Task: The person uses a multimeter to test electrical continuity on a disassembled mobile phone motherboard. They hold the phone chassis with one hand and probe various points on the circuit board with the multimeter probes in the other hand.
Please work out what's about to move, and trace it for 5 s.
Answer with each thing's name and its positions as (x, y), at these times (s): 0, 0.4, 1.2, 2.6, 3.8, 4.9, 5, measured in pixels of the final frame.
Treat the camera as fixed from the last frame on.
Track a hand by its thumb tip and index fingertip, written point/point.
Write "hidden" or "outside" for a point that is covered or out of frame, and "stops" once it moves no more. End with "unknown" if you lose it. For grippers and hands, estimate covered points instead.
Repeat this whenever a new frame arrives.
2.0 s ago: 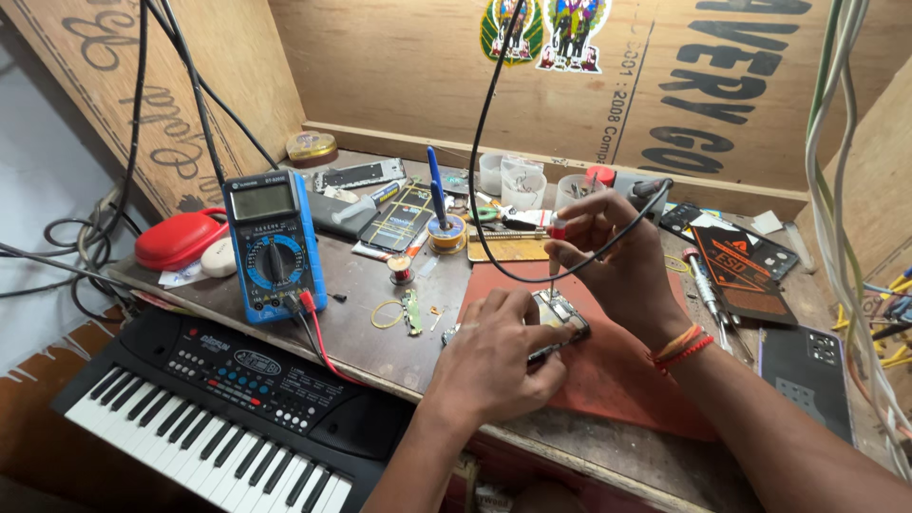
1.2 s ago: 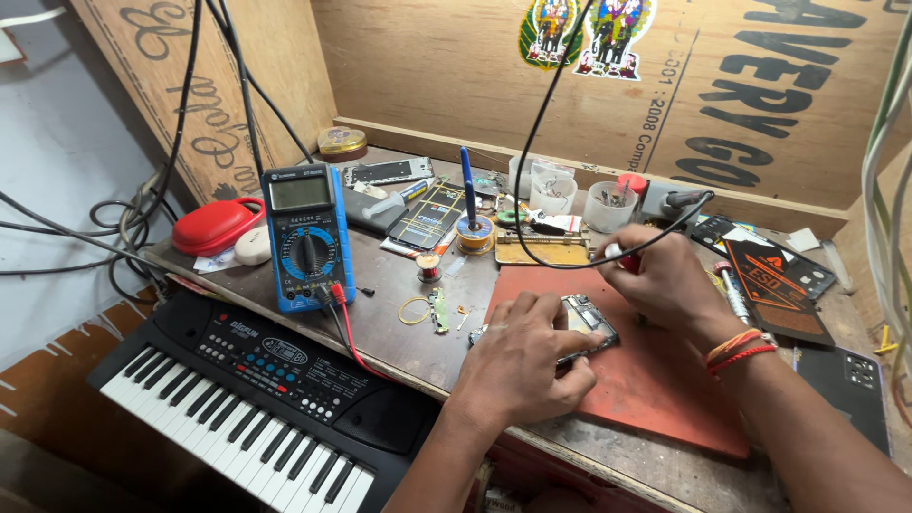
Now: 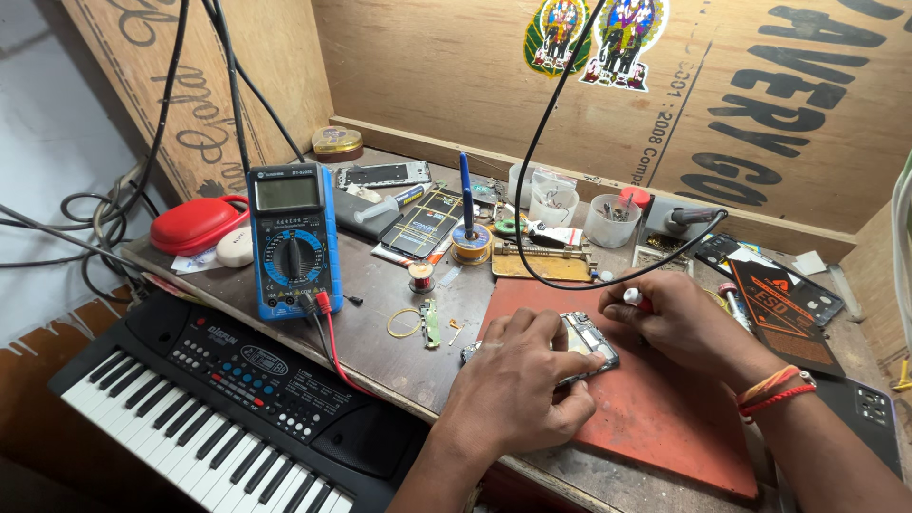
red precision screwdriver with white cap: (643, 304) (636, 310) (642, 305) (639, 267) (620, 268) (614, 276) (613, 277)
right hand: (613, 316)/(614, 309) (600, 325)/(603, 318) (600, 319)/(605, 314) (635, 278)/(643, 234) (617, 278)/(635, 238) (625, 269)/(635, 248) (624, 266)/(636, 247)

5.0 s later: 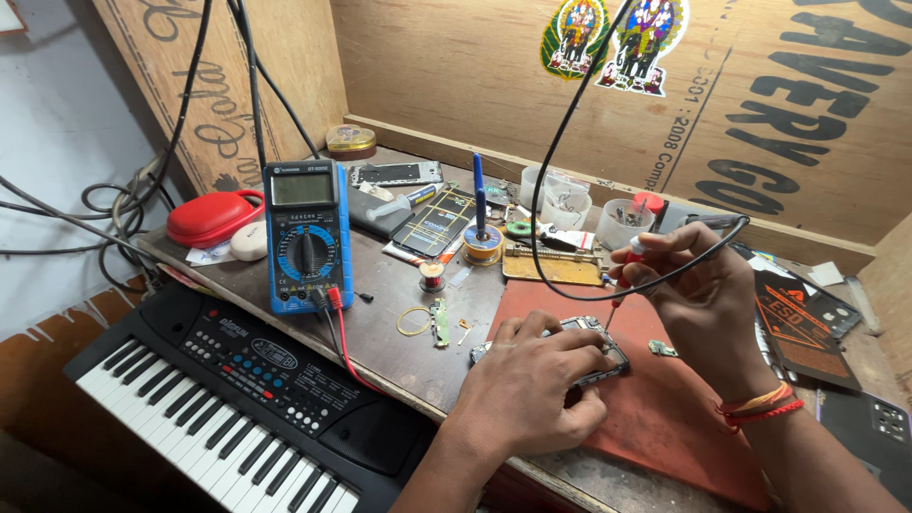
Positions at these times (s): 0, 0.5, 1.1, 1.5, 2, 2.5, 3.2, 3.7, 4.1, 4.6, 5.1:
disassembled phone chassis: (587, 351) (587, 351) (588, 351) (588, 350) (583, 347) (577, 358) (560, 366) (549, 371) stops
red precision screwdriver with white cap: (624, 282) (629, 279) (624, 280) (624, 283) (637, 256) (663, 296) stops
left hand: (587, 402)/(608, 367) (588, 400)/(613, 362) (588, 400)/(608, 367) (591, 399)/(609, 365) (587, 400)/(609, 367) (585, 394)/(574, 322) (572, 403)/(579, 317) (576, 404)/(563, 346) (576, 401)/(574, 319) (575, 400)/(557, 342) (573, 398)/(562, 350)
right hand: (635, 271)/(648, 253) (642, 260)/(656, 244) (633, 258)/(648, 248) (633, 260)/(649, 247) (637, 261)/(636, 229) (631, 297)/(642, 296) (630, 303)/(630, 294) stops

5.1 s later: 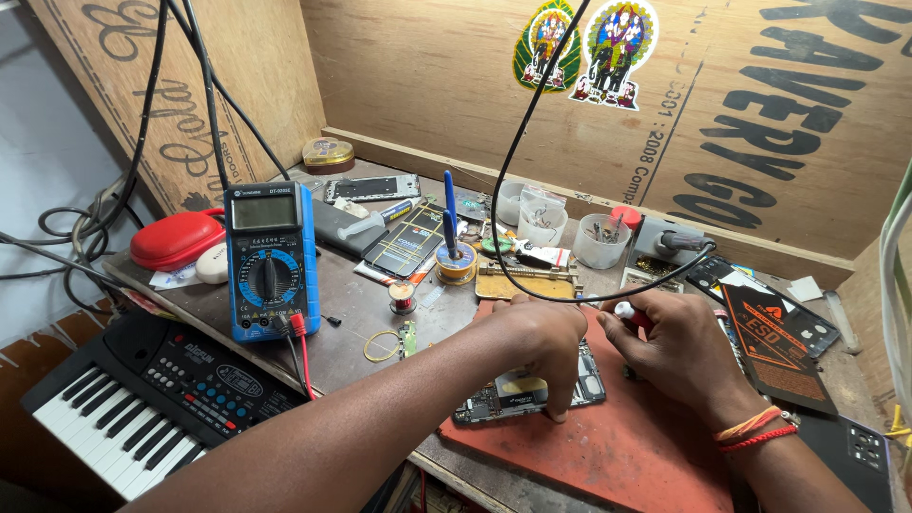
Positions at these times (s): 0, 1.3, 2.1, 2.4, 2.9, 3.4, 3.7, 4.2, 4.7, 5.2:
red precision screwdriver with white cap: (638, 318) (635, 347) (614, 311) (622, 316) (626, 314) (624, 297) (612, 286) (609, 302) (611, 321) (611, 325)
left hand: (552, 418)/(542, 367) (513, 424)/(498, 318) (508, 416)/(494, 298) (509, 418)/(498, 299) (505, 420)/(497, 308) (503, 420)/(493, 336) stops
right hand: (607, 321)/(608, 307) (600, 348)/(590, 343) (581, 335)/(573, 330) (591, 342)/(578, 343) (588, 344)/(576, 332) (593, 311)/(580, 306) (603, 279)/(580, 295) (589, 324)/(582, 317) (588, 350)/(586, 332) (588, 357)/(577, 329)

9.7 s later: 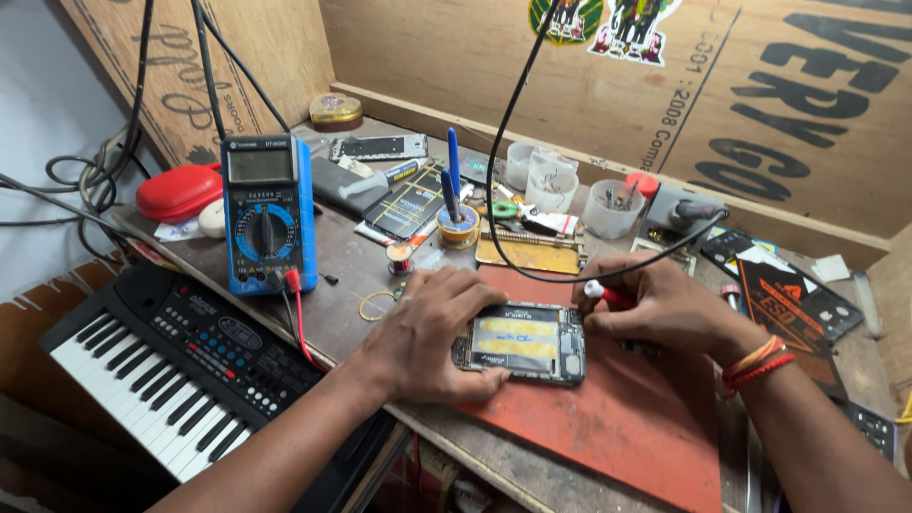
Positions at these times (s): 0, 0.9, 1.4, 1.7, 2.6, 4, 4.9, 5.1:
disassembled phone chassis: (516, 341) (517, 338) (517, 338) (517, 337) (515, 339) (515, 327) (522, 266) (523, 265)
red precision screwdriver with white cap: (614, 296) (619, 290) (599, 310) (594, 309) (598, 302) (619, 280) (632, 252) (628, 246)
left hand: (498, 380)/(494, 304) (501, 378)/(497, 303) (501, 378)/(499, 303) (502, 378)/(497, 302) (499, 378)/(493, 303) (497, 367)/(493, 287) (521, 315)/(496, 230) (523, 314)/(492, 227)
right hand: (590, 321)/(574, 299) (600, 299)/(582, 288) (579, 340)/(551, 300) (578, 331)/(553, 300) (594, 321)/(580, 317) (587, 309)/(578, 299) (589, 241)/(574, 242) (589, 239)/(577, 242)

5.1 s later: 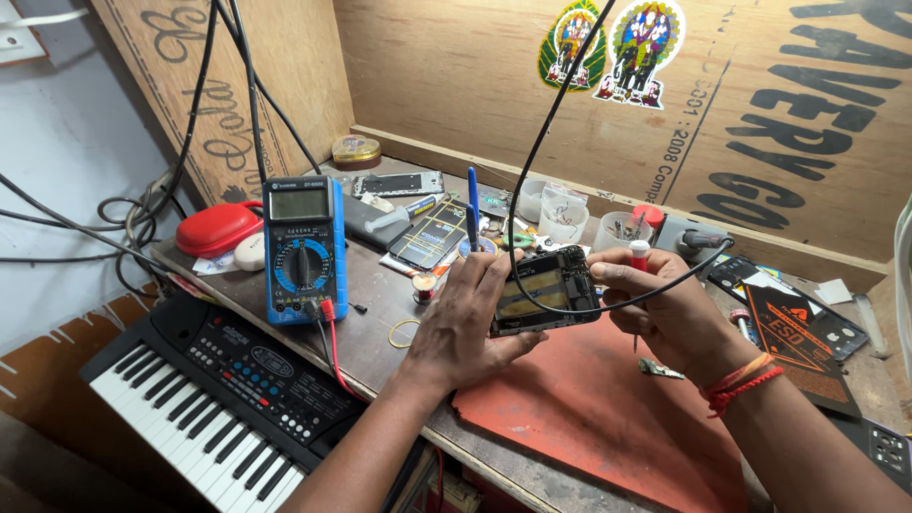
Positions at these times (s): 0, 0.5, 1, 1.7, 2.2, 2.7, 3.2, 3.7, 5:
disassembled phone chassis: (539, 292) (533, 285) (528, 285) (520, 277) (528, 285) stops
red precision screwdriver with white cap: (638, 272) (623, 257) (640, 266) (640, 260) (647, 269) stops
left hand: (541, 339)/(509, 256) (538, 329)/(509, 240) (537, 323)/(508, 239) (531, 318)/(499, 236) (532, 326)/(505, 242) (535, 325)/(506, 241) (532, 325)/(506, 240) (535, 322)/(506, 239) (540, 324)/(506, 238)
right hand: (601, 266)/(589, 269) (591, 260)/(580, 264) (702, 222)/(637, 244) (629, 251)/(630, 255) (621, 265)/(621, 261) (616, 268)/(620, 265) (611, 271)/(618, 267) (612, 267)/(620, 266) (617, 267)/(622, 265)

